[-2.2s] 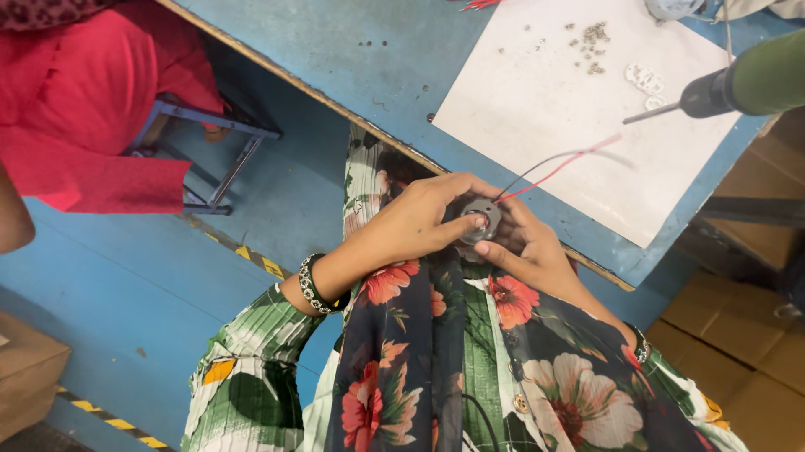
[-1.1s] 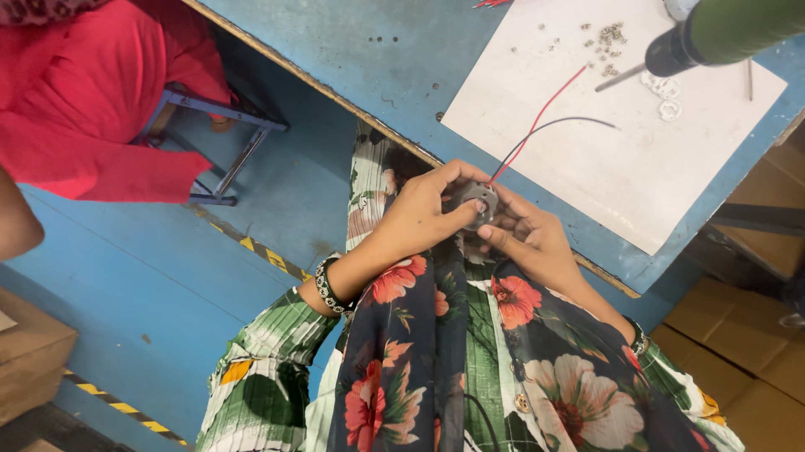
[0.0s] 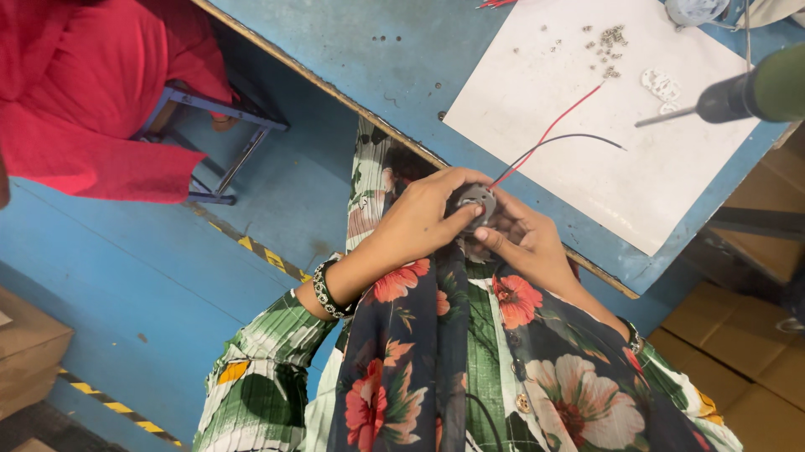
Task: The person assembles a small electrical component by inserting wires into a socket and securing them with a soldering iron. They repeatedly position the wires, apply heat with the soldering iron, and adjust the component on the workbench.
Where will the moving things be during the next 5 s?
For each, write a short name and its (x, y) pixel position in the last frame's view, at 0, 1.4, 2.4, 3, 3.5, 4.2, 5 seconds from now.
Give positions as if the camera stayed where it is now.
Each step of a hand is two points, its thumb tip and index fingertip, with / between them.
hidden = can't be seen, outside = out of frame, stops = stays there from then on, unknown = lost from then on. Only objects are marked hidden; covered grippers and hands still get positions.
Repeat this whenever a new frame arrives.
round metal housing with LED and wires: (474, 206) (478, 208) (494, 212) (494, 215) (491, 207) stops
left hand: (475, 209)/(484, 180) (482, 211)/(484, 187) (483, 236)/(498, 183) (484, 238)/(498, 184) (483, 231)/(490, 177) (480, 235)/(490, 183) (470, 225)/(480, 182)
right hand: (482, 232)/(482, 186) (487, 233)/(481, 190) (497, 209)/(495, 188) (496, 212)/(497, 192) (494, 208)/(490, 183) (487, 209)/(488, 189) (484, 224)/(483, 182)

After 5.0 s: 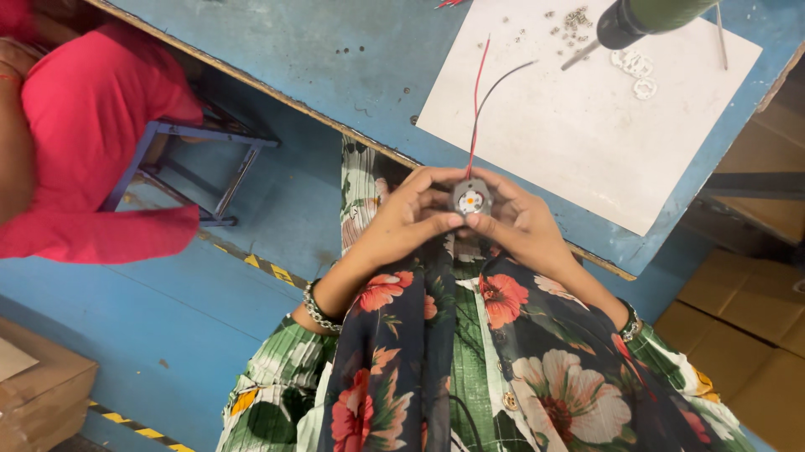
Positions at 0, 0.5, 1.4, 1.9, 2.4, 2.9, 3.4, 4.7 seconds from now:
round metal housing with LED and wires: (472, 200) (471, 220) (488, 218) (496, 214) (490, 190) (492, 180) (487, 180) outside
left hand: (457, 217)/(463, 173) (443, 207)/(448, 195) (435, 194)/(435, 201) (392, 179)/(382, 195) (442, 176)/(445, 148) (481, 215)/(486, 144) (423, 193)/(425, 180) outside
right hand: (472, 215)/(467, 172) (485, 218)/(464, 192) (498, 215)/(487, 185) (505, 198)/(477, 196) (500, 175)/(489, 164) (520, 159)/(497, 140) (499, 157)/(492, 119) (527, 191)/(529, 174)

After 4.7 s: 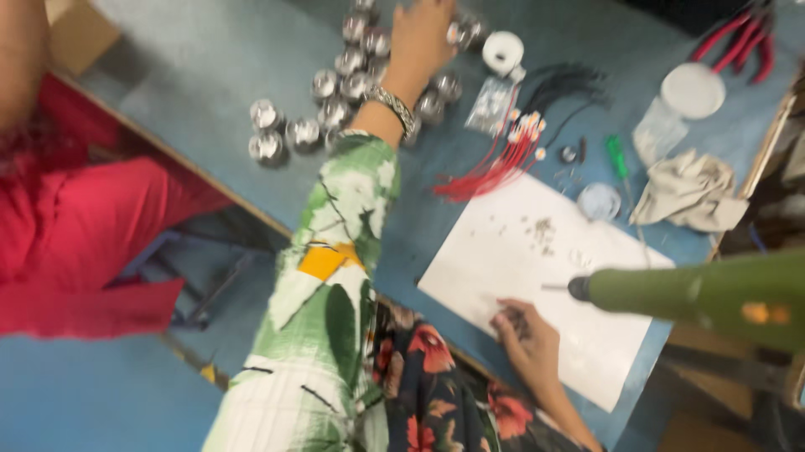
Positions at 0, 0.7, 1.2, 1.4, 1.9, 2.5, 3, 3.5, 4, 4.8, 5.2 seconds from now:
round metal housing with LED and wires: (458, 34) (463, 70) (463, 70) (463, 70) (463, 70) (463, 70) (463, 70) hidden hidden hidden hidden
empty round metal housing: (447, 88) (447, 88) (457, 113) (455, 120) (484, 263) (498, 277) stops
LED chip with red and black wires: hidden hidden hidden hidden hidden (496, 132) (447, 124) (340, 257) (489, 345) (495, 330) (499, 335)
small white plastic LED holder: hidden hidden hidden hidden hidden hidden hidden hidden (607, 329) (503, 340) (500, 336)
left hand: (460, 42)/(457, 7) (467, 119)/(462, 72) (469, 120)/(464, 95) (464, 135)/(461, 99) (480, 270)/(484, 234) (497, 136)/(494, 119) (454, 124)/(470, 111) (322, 276)/(332, 252) (459, 351)/(483, 339) (484, 335)/(487, 328) (486, 340)/(491, 331)
right hand: (500, 318)/(502, 302) (499, 312)/(502, 303) (483, 288)/(486, 277) (476, 287)/(480, 277) (473, 293)/(475, 284) (482, 296)/(483, 289) (477, 293)/(477, 287) (487, 295)/(486, 290) (588, 299)/(588, 294) (515, 352)/(519, 345) (509, 340)/(515, 335)

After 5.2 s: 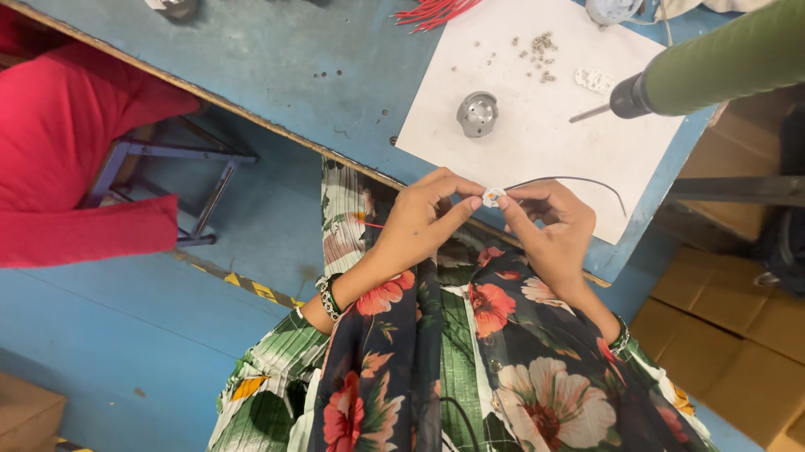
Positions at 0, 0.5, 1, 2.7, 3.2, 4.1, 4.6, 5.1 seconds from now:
LED chip with red and black wires: (492, 197) (494, 196) (491, 197) (470, 259) (456, 247) (478, 241) (509, 235) (509, 245)
small white plastic LED holder: (493, 197) (494, 196) (491, 196) (471, 259) (457, 247) (480, 240) (510, 235) (510, 245)
thin paste applicator stick: (666, 74) (666, 74) (666, 74) (666, 74) (657, 49) (644, 13) outside (678, 10)
left hand: (476, 204)/(482, 193) (479, 202)/(486, 191) (487, 208)/(480, 198) (455, 261)/(454, 251) (443, 250)/(440, 240) (467, 241)/(461, 236) (496, 243)/(489, 232) (495, 247)/(487, 239)
right hand: (504, 200)/(509, 194) (508, 194)/(511, 184) (500, 194)/(506, 184) (613, 101)/(636, 104) unknown

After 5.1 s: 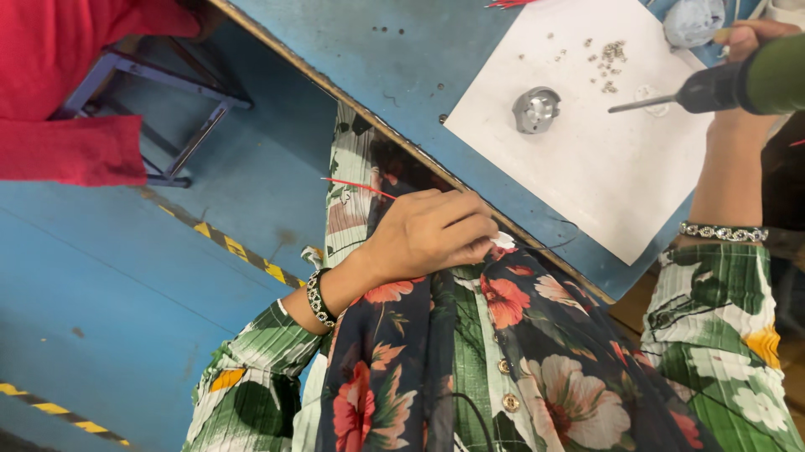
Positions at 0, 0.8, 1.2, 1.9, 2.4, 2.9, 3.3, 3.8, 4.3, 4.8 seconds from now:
LED chip with red and black wires: (502, 240) (497, 255) (503, 253) (513, 252) (493, 254) (484, 257) (515, 265) (528, 271) stops
small white plastic LED holder: (503, 240) (499, 255) (504, 253) (514, 252) (495, 255) (486, 257) (515, 265) (528, 271) stops
thin paste applicator stick: (717, 36) (720, 44) (730, 33) (739, 38) (729, 121) (717, 218) (707, 308) (555, 269) stops
left hand: (487, 239)/(482, 230) (482, 253)/(479, 247) (486, 252)/(484, 245) (495, 252)/(493, 244) (477, 252)/(478, 245) (470, 254)/(470, 248) (498, 262)/(502, 255) (512, 266)/(511, 259) (514, 261)/(516, 253) (514, 265)/(516, 254)
right hand: (740, 18)/(745, 12) (748, 26)/(735, 25) (766, 17)/(765, 13) (767, 13)/(769, 4) unknown

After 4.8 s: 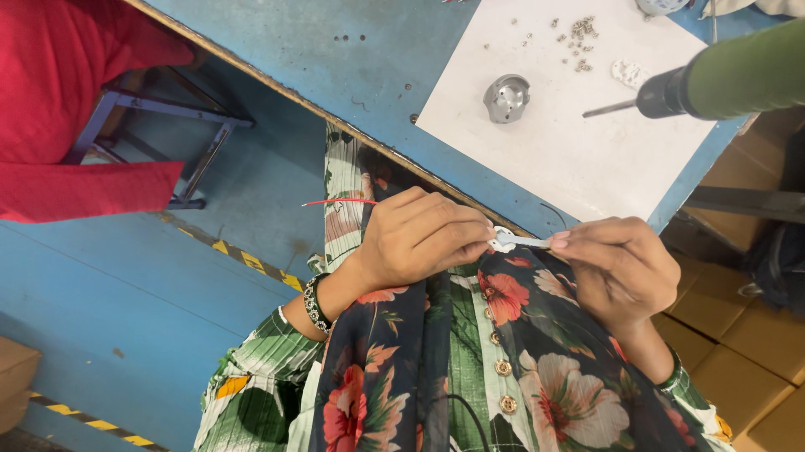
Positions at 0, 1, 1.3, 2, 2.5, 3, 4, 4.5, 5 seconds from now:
LED chip with red and black wires: (502, 240) (504, 241) (503, 240) (502, 238) (502, 238) (500, 237) (486, 215) (486, 220) (475, 205)
small white plastic LED holder: (502, 240) (504, 242) (503, 240) (502, 239) (502, 238) (502, 237) (486, 215) (488, 221) (475, 205)
thin paste applicator stick: (531, 242) (542, 240) (542, 237) (535, 235) (538, 235) (532, 226) (648, 171) (687, 2) hidden
left hand: (488, 239)/(486, 226) (491, 239)/(483, 229) (491, 236)/(482, 228) (490, 237)/(483, 227) (489, 234)/(481, 226) (489, 235)/(481, 225) (472, 216)/(467, 209) (470, 220)/(465, 213) (463, 206)/(457, 199)
right hand: (566, 231)/(565, 239) (577, 228)/(579, 234) (580, 226)/(581, 230) (574, 225)/(571, 227) (579, 224)/(575, 224) (569, 216)/(573, 213) (674, 177)/(672, 177) (703, 17)/(705, 12) (674, 121)/(674, 118)

